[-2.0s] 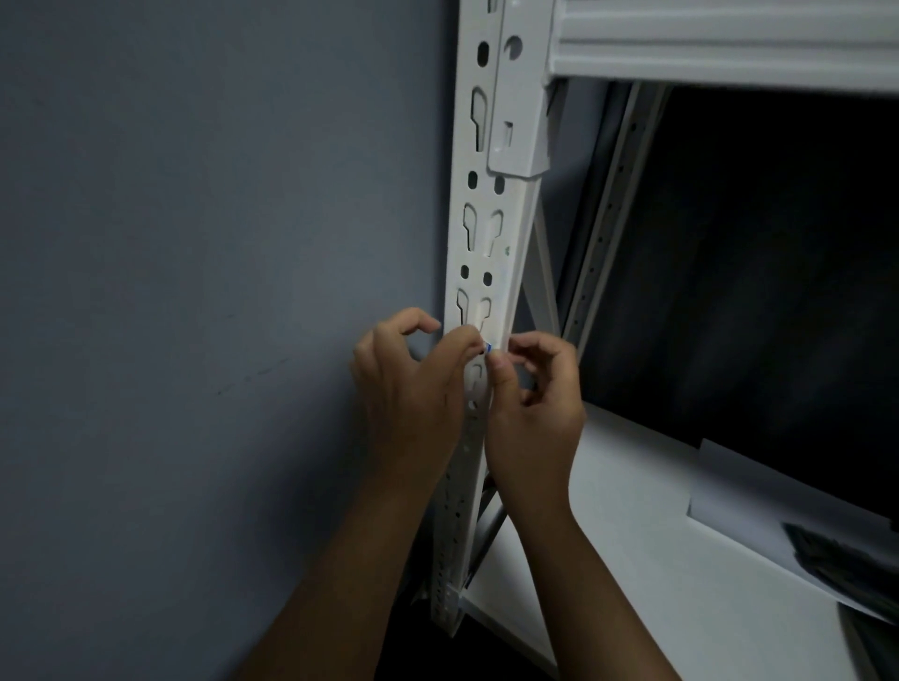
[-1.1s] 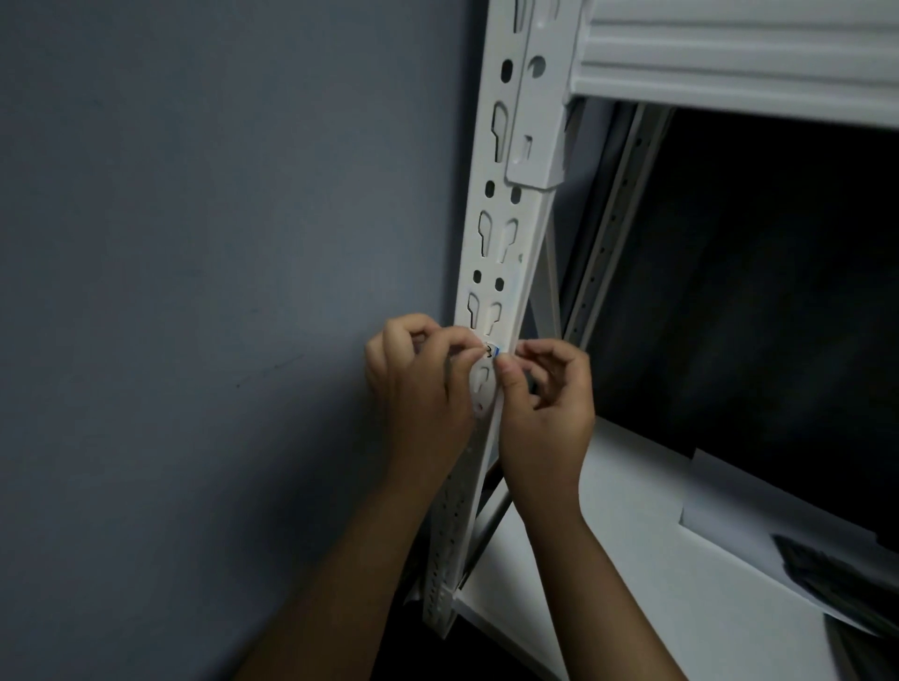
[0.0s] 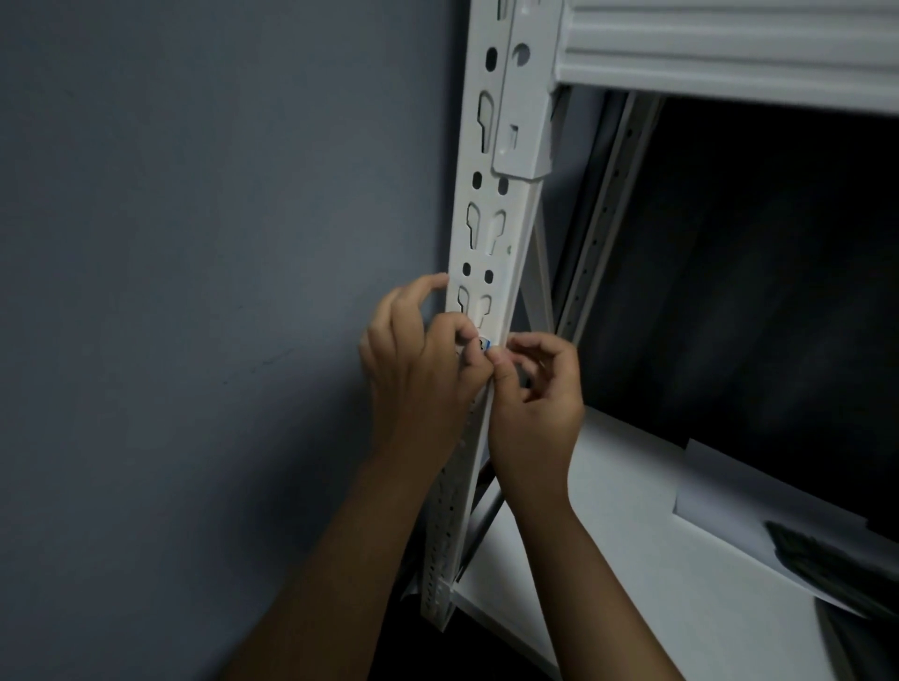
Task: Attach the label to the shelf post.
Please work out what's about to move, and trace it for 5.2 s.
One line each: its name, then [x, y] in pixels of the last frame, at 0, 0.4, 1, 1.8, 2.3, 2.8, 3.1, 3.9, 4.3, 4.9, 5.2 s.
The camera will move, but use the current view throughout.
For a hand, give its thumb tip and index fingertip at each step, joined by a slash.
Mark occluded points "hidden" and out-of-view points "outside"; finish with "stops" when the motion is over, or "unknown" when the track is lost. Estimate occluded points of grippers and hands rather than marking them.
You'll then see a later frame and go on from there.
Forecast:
left hand: [472, 346]/[464, 342] [465, 334]/[459, 333] [467, 339]/[464, 339] [460, 334]/[453, 331] [474, 342]/[466, 341] [462, 337]/[455, 334] [469, 342]/[462, 333] [456, 346]/[447, 345] [451, 344]/[465, 346] [444, 352]/[457, 352] [456, 342]/[455, 328]
right hand: [495, 350]/[513, 336] [494, 348]/[513, 335] [494, 349]/[516, 336] [494, 348]/[517, 338] [495, 349]/[514, 340] [494, 349]/[515, 339] [495, 349]/[515, 339] [494, 348]/[510, 339] [484, 350]/[479, 330] [480, 372]/[473, 363] [507, 352]/[503, 342]

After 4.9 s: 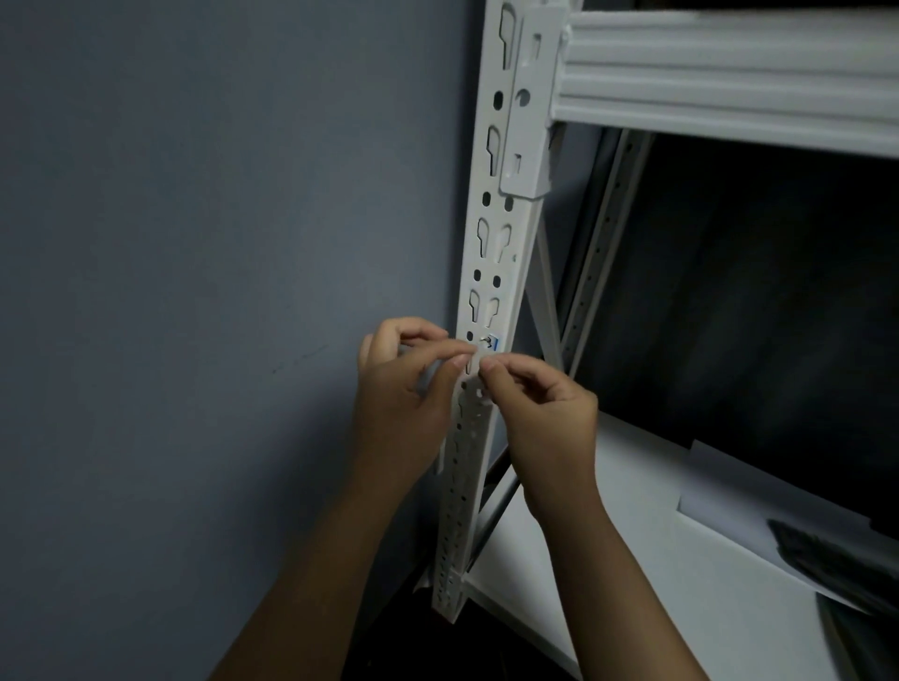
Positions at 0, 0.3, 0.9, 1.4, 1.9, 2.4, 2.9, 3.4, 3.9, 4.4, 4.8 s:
left hand: [458, 347]/[469, 348] [468, 340]/[467, 328] [475, 345]/[470, 347] [478, 340]/[474, 343] [474, 340]/[472, 343] [479, 346]/[477, 344] [481, 348]/[483, 350] [475, 342]/[476, 348] [477, 340]/[485, 344] [480, 343]/[485, 346] [475, 347]/[473, 344]
right hand: [489, 365]/[483, 357] [513, 349]/[510, 340] [520, 341]/[513, 336] [519, 345]/[514, 338] [518, 345]/[513, 337] [517, 345]/[513, 339] [517, 346]/[512, 339] [519, 347]/[514, 339] [515, 352]/[512, 340] [495, 355]/[487, 345] [532, 344]/[526, 335]

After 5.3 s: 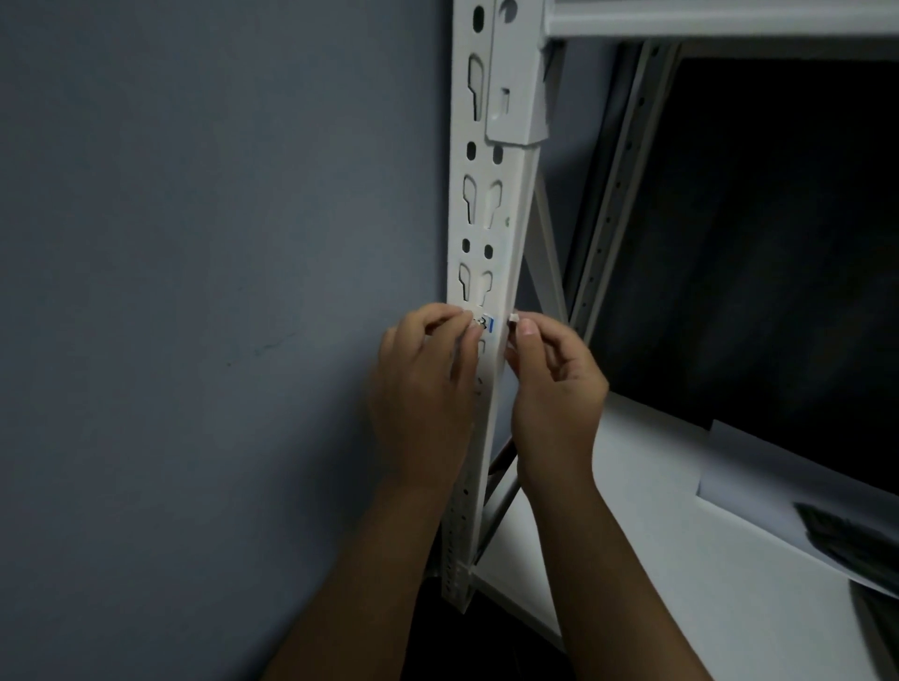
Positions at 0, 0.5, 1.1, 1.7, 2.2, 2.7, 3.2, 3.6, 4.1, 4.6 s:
left hand: [466, 329]/[461, 322] [472, 329]/[468, 342] [456, 318]/[461, 316] [493, 335]/[495, 329] [474, 319]/[472, 319] [486, 316]/[482, 318] [482, 322]/[475, 334] [484, 322]/[484, 329] [489, 323]/[482, 325] [486, 316]/[480, 325]
right hand: [527, 325]/[515, 314] [525, 324]/[515, 313] [527, 329]/[513, 318] [507, 334]/[496, 324] [526, 336]/[518, 323] [524, 335]/[515, 327] stops

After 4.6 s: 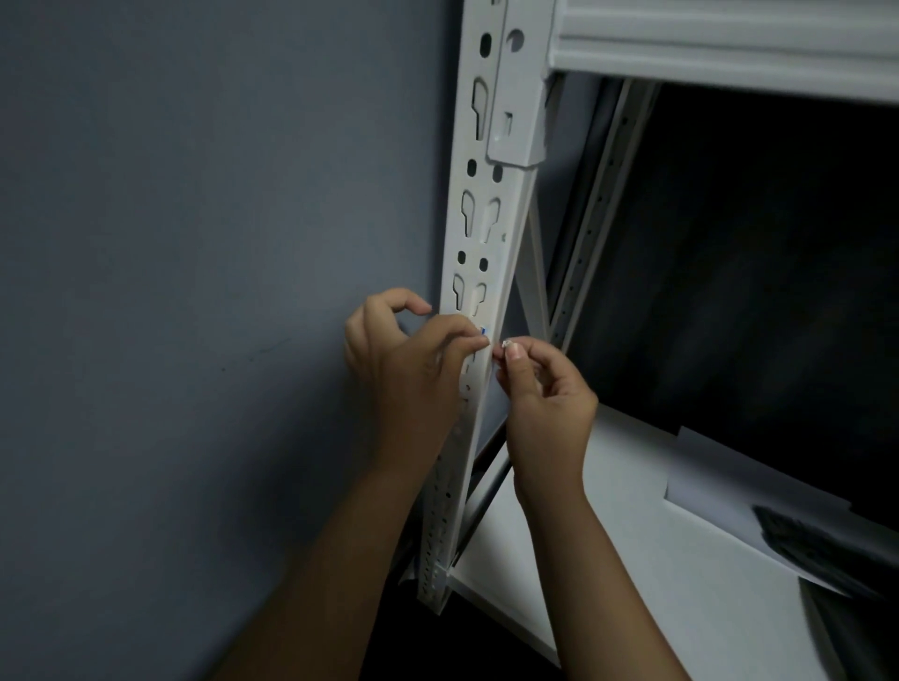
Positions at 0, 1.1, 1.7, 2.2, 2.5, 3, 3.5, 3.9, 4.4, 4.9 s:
left hand: [477, 326]/[471, 334] [471, 333]/[469, 324] [462, 326]/[456, 329] [465, 333]/[460, 320] [461, 325]/[455, 325] [456, 327]/[454, 329] [473, 333]/[464, 321] [470, 326]/[463, 331] [465, 339]/[457, 340] [477, 334]/[466, 333]

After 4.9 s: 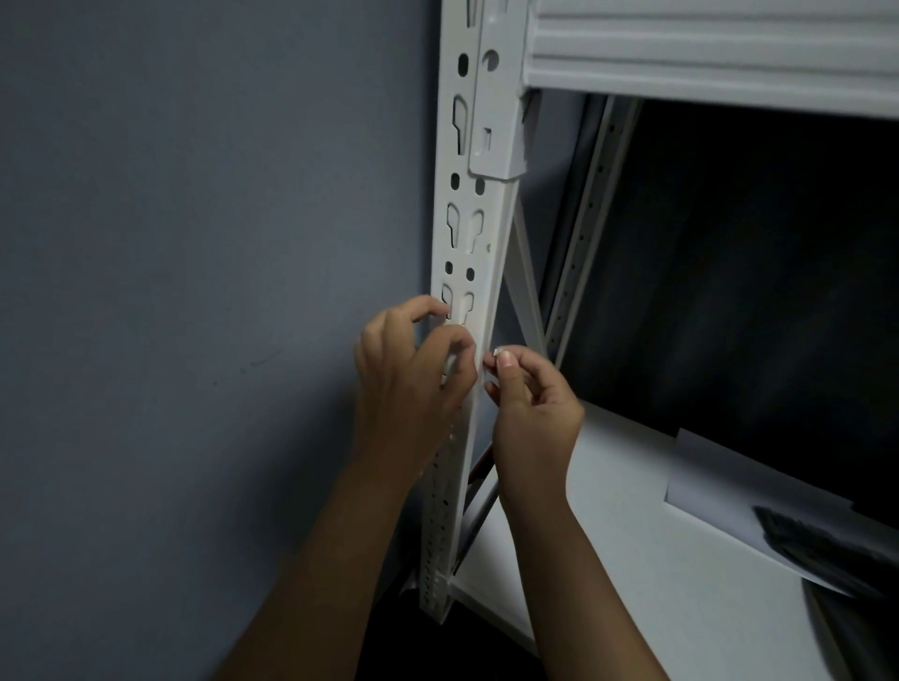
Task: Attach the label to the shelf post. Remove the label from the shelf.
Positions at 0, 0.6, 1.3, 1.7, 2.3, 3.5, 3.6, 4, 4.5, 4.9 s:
small blue-bordered label: [466, 346] [465, 348] [447, 339] [454, 377] hidden hidden hidden hidden hidden hidden
left hand: [467, 343]/[456, 342] [455, 355]/[450, 344] [430, 333]/[439, 337] [442, 371]/[455, 375] unknown
right hand: [505, 355]/[495, 348] [504, 357]/[493, 350] [485, 347]/[479, 333] [459, 399]/[449, 366] unknown

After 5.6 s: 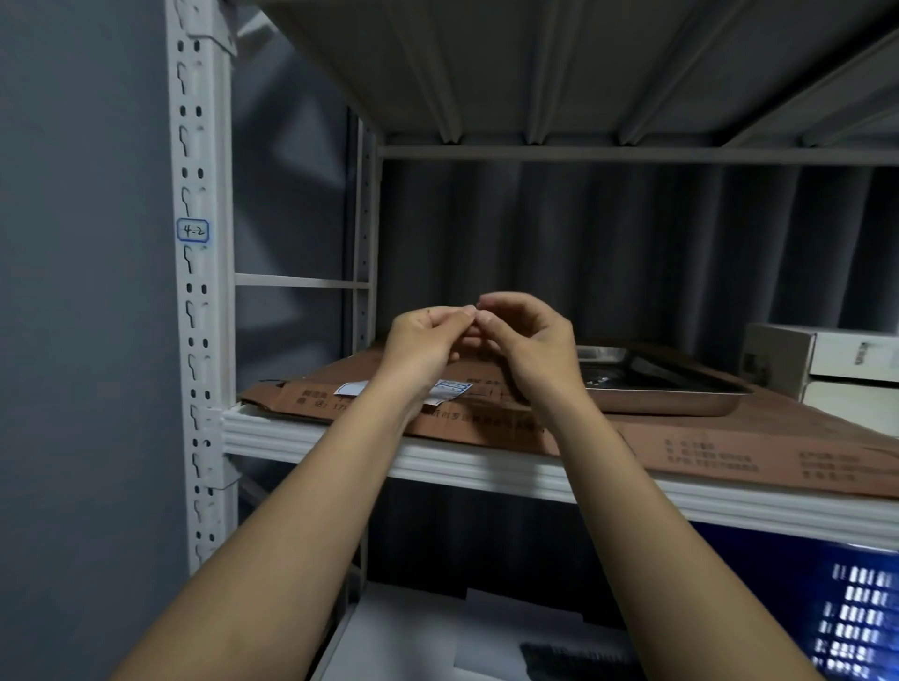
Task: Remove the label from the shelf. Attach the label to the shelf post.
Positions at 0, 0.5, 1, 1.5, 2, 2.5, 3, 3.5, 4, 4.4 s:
white sheet of numbered labels: [433, 389] [433, 389] [433, 389] [433, 389] [434, 396] [299, 473] outside outside outside outside
left hand: [474, 306]/[487, 312] [472, 310]/[483, 315] [469, 316]/[488, 324] [468, 355]/[457, 358] [408, 394]/[431, 388] [326, 564]/[331, 523] [139, 582]/[138, 551] [147, 635]/[147, 636] [159, 634]/[165, 629] [182, 626]/[189, 625]
right hand: [483, 313]/[478, 304] [478, 317]/[475, 308] [550, 317]/[547, 321] [552, 360]/[559, 354] [508, 338]/[510, 338] [361, 456]/[338, 456] [202, 657]/[177, 658] [145, 663]/[177, 617] [183, 644]/[176, 631] [212, 640]/[210, 621]

